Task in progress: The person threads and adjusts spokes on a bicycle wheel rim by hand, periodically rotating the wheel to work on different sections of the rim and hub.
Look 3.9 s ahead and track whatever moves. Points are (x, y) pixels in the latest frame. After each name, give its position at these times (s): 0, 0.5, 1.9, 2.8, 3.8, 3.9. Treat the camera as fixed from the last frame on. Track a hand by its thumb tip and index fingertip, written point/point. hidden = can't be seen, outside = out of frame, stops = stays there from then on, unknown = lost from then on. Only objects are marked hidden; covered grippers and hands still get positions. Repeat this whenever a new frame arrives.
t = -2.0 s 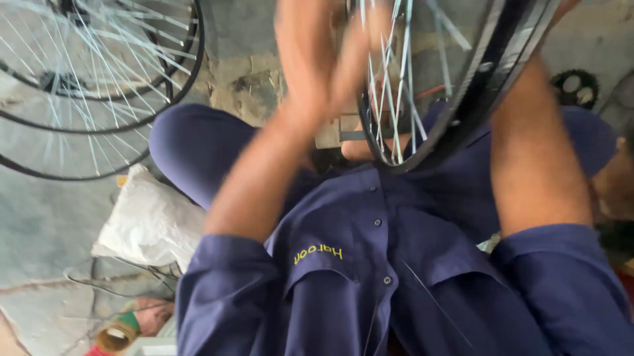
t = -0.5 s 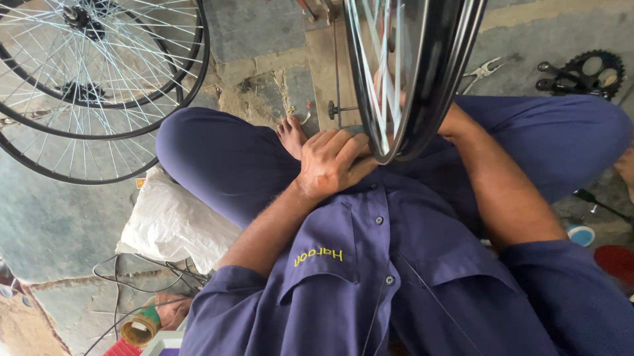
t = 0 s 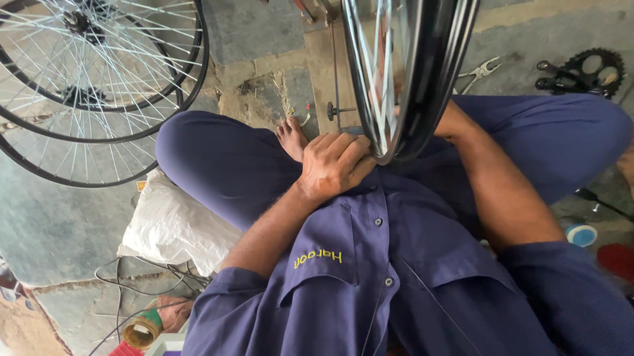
black bicycle wheel with silver spokes: (408, 64) (404, 65) (417, 71) stops
right hand: (396, 109)/(392, 96) (400, 105)/(394, 96) (406, 94)/(400, 100) (399, 61)/(404, 50) (402, 92)/(400, 96) (402, 92)/(400, 101)

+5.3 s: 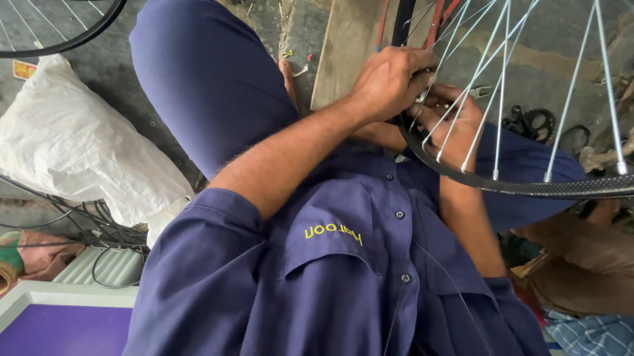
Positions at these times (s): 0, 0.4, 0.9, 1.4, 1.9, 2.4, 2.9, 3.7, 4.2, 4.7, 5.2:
black bicycle wheel with silver spokes: (515, 84) (516, 84) (519, 75) (527, 85) (523, 91) (519, 98) (537, 97) (532, 82) (521, 89) (516, 94) (517, 98)
round silver spoke wrench: (423, 96) (421, 97) (426, 112) (433, 128) (447, 128) (429, 118) (435, 124) (422, 132) hidden hidden hidden
left hand: (429, 75)/(432, 62) (419, 106)/(426, 81) (423, 100)/(419, 75) (427, 145)/(430, 121) (457, 145)/(451, 107) (430, 130)/(434, 102) (432, 138)/(435, 110) (444, 97)/(429, 82) (454, 104)/(434, 27) (454, 108)/(436, 30) (453, 111)/(435, 35)
right hand: (417, 107)/(428, 88) (423, 127)/(431, 107) (402, 138)/(416, 124) (424, 165)/(439, 156) (439, 175)/(456, 168) (471, 186)/(486, 169) (507, 155)/(537, 116) (429, 133)/(432, 117) (437, 102)/(435, 98) (416, 101)/(414, 105) (407, 96)/(418, 84)

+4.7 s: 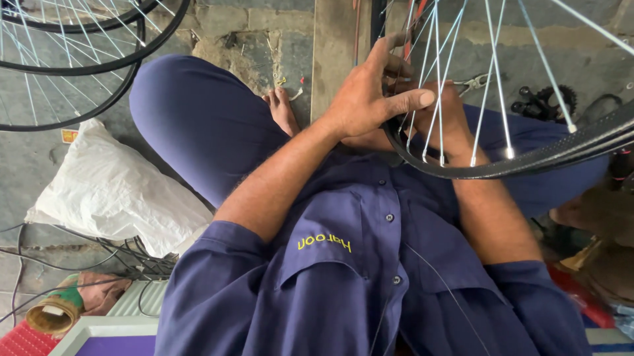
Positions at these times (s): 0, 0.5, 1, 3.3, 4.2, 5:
black bicycle wheel with silver spokes: (495, 77) (496, 81) (495, 81) (466, 3) (485, 63) (491, 63)
round silver spoke wrench: hidden hidden hidden (438, 74) (447, 82) (422, 90)
left hand: (428, 102)/(402, 32) (428, 105)/(403, 36) (427, 109)/(402, 39) (94, 173)/outside (384, 143)/(395, 120) (372, 107)/(384, 99)
right hand: (401, 100)/(401, 105) (390, 97)/(400, 84) (410, 94)/(408, 79) (438, 82)/(451, 67) (448, 86)/(459, 74) (421, 93)/(424, 80)

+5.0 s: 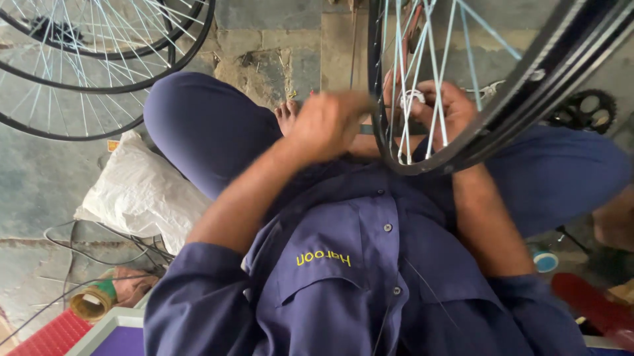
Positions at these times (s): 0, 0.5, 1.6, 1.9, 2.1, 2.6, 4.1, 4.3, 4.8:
round silver spoke wrench: (412, 100) (391, 96) (382, 95) (377, 102) (381, 109) (396, 96) (389, 125) (386, 116) hidden
left hand: (359, 119)/(371, 111) (387, 75)/(392, 61) (396, 71)/(386, 32) (387, 58)/(383, 33) (381, 54)/(385, 42) (394, 78)/(395, 62) (395, 138)/(386, 111) (396, 118)/(384, 101) (392, 73)/(380, 30)
right hand: (411, 103)/(414, 91) (389, 102)/(392, 84) (372, 105)/(378, 84) (376, 106)/(382, 87) (386, 113)/(389, 91) (391, 108)/(395, 90) (401, 147)/(408, 130) (395, 131)/(401, 101) (407, 95)/(402, 78)

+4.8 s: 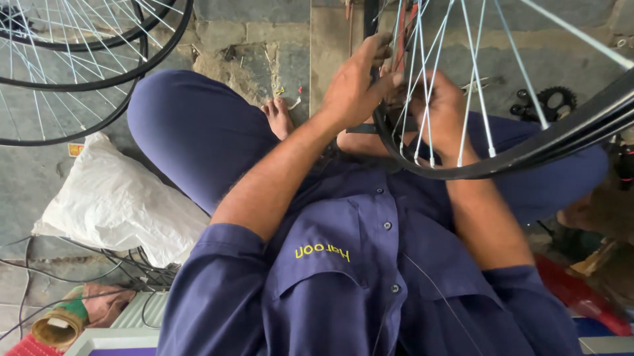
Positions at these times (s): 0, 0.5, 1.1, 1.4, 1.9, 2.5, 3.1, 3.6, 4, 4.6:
black bicycle wheel with silver spokes: (487, 77) (493, 76) (472, 84) (473, 91) (476, 97) (483, 90) (487, 69) (490, 66) (478, 64) (485, 71)
round silver spoke wrench: hidden hidden (412, 68) (435, 89) (431, 89) (428, 86) (403, 99) (400, 110) (398, 120) (409, 97)
left hand: (400, 75)/(389, 30) (401, 77)/(390, 31) (434, 210)/(432, 148) (383, 155)/(389, 139) (376, 152)/(382, 133) (386, 163)/(392, 148) (408, 84)/(395, 32) (409, 83)/(395, 33) (412, 92)/(400, 44) (410, 79)/(383, 18)
right hand: (412, 98)/(408, 80) (390, 100)/(393, 79) (411, 70)/(423, 59) (438, 87)/(452, 82) (421, 96)/(424, 89) (428, 90)/(425, 85) (400, 106)/(403, 83) (395, 99)/(408, 88) (415, 126)/(404, 91) (416, 96)/(411, 81)

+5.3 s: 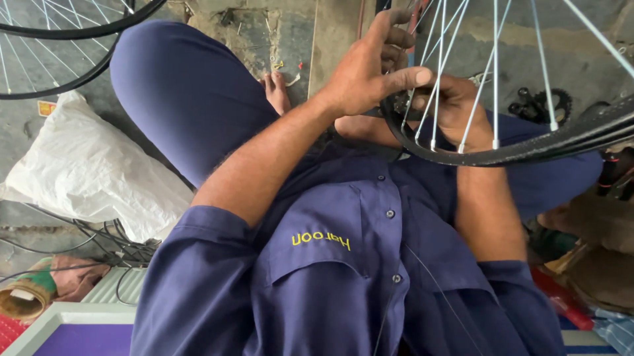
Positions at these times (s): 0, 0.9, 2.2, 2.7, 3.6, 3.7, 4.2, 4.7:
black bicycle wheel with silver spokes: (500, 74) (505, 76) (506, 66) (498, 67) (502, 82) (488, 87) stops
round silver spoke wrench: (404, 104) (412, 116) (402, 92) (398, 93) (420, 80) (425, 81) stops
left hand: (426, 80)/(406, 12) (442, 96)/(423, 24) (407, 69)/(409, 55) (400, 108)/(407, 87) (400, 157)/(419, 137) (380, 137)/(390, 113) (383, 143)/(392, 122) (382, 143)/(393, 121)
right hand: (417, 101)/(413, 86) (408, 125)/(412, 104) (401, 106)/(409, 82) (408, 113)/(406, 104) (422, 79)/(428, 69) (429, 82)/(439, 71) (429, 90)/(425, 82) (409, 96)/(400, 92)

